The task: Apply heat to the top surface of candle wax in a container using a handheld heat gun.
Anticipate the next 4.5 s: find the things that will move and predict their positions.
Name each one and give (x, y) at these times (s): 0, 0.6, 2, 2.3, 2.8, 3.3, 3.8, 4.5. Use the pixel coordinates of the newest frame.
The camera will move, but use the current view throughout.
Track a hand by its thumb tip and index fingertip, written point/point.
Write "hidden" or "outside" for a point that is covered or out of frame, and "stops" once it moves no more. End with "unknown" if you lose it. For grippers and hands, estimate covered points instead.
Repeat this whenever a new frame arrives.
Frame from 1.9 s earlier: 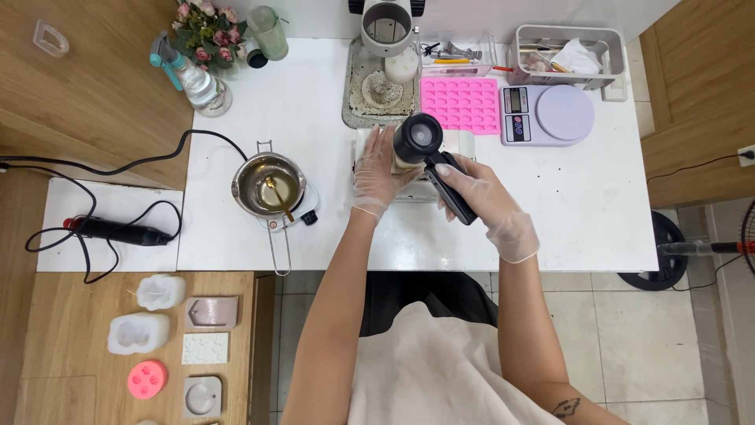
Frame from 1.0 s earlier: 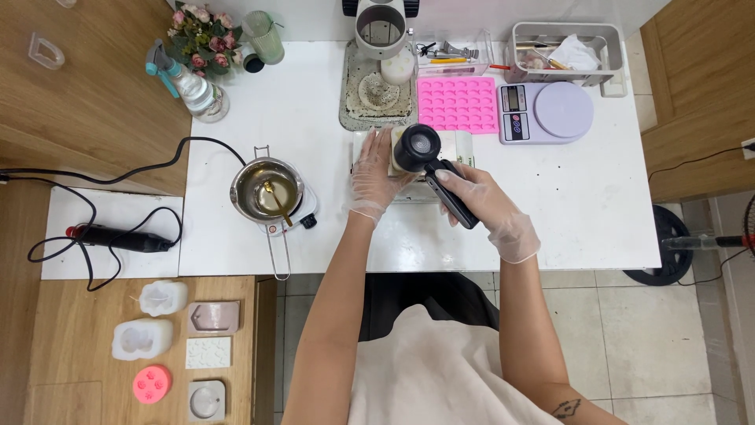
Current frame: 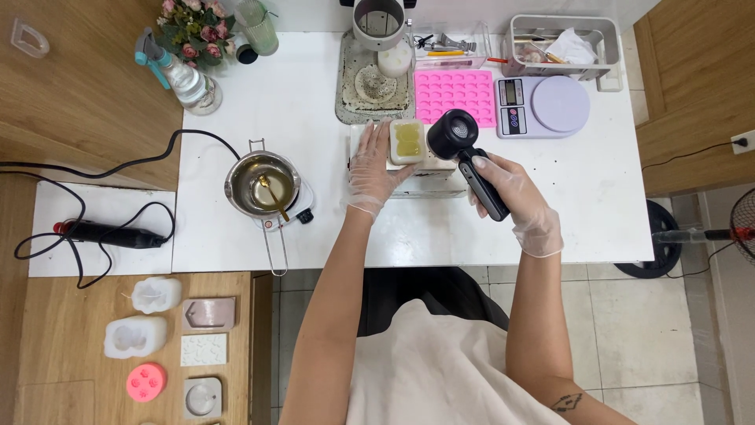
black handheld heat gun: (467, 157) (493, 150) (459, 155) (445, 146) (464, 147) (438, 151) (459, 145) (436, 156)
right hand: (472, 159)/(467, 170) (501, 148)/(491, 163) (467, 154)/(459, 163) (452, 148)/(444, 161) (475, 149)/(465, 157) (445, 153)/(439, 163) (467, 146)/(461, 154) (444, 159)/(438, 167)

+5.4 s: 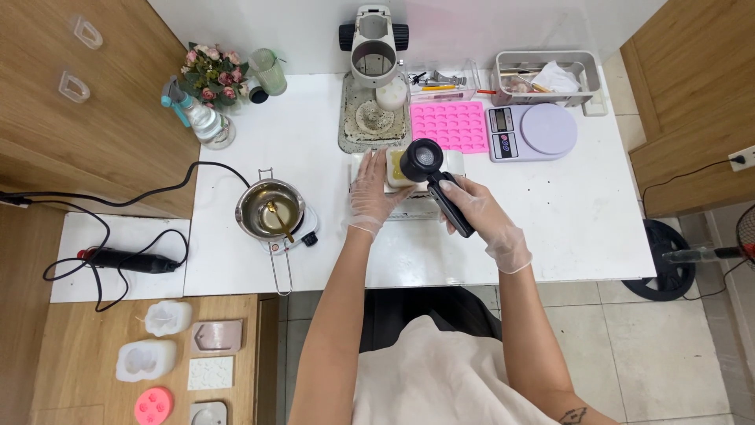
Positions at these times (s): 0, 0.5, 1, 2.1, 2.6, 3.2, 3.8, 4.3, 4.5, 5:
black handheld heat gun: (435, 181) (449, 175) (442, 185) (452, 168) (450, 180) (442, 173) (433, 184) (424, 180) (429, 185) (441, 171)
right hand: (442, 185)/(438, 191) (454, 180)/(448, 183) (449, 190)/(445, 191) (459, 172)/(452, 178) (457, 180)/(453, 189) (447, 178)/(443, 181) (439, 188)/(437, 193) (429, 183)/(425, 184) (435, 185)/(433, 191) (447, 175)/(441, 176)

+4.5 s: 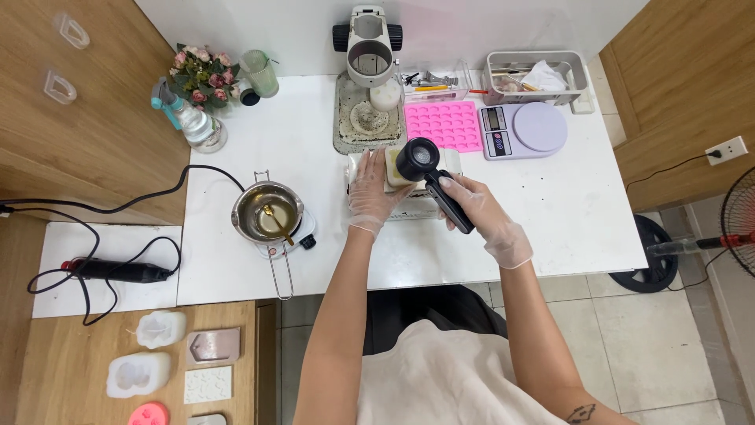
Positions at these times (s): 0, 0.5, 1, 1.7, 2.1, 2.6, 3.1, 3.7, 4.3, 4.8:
black handheld heat gun: (433, 179) (444, 165) (458, 170) (454, 176) (456, 168) (442, 175) (457, 170) (442, 175) (449, 172) (446, 177)
right hand: (440, 179)/(436, 186) (451, 169)/(443, 171) (468, 172)/(459, 178) (463, 176)/(454, 187) (463, 170)/(455, 174) (450, 176)/(443, 184) (463, 172)/(455, 178) (449, 176)/(442, 184) (455, 173)/(448, 181) (452, 178)/(446, 189)

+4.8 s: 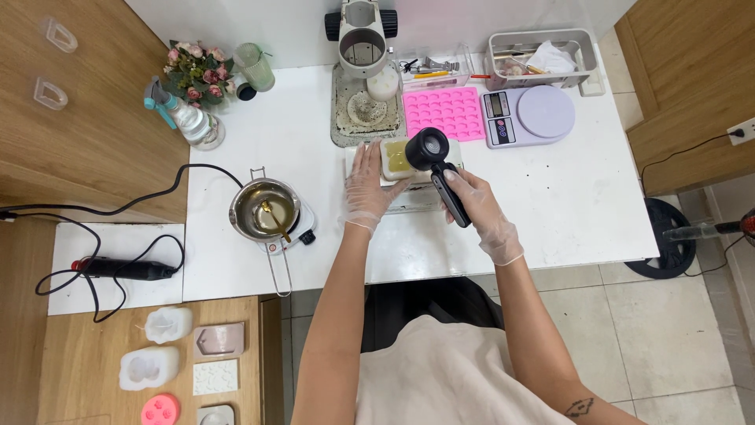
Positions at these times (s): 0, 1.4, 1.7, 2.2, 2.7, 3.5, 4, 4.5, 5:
black handheld heat gun: (439, 171) (454, 161) (453, 162) (455, 160) (454, 160) (455, 161) (453, 162) (458, 161) (462, 162)
right hand: (445, 172)/(440, 183) (449, 171)/(444, 168) (445, 171)/(443, 167) (446, 171)/(445, 168) (447, 171)/(445, 168) (447, 172)/(446, 170) (447, 174)/(446, 171) (449, 172)/(448, 169) (457, 164)/(456, 168)

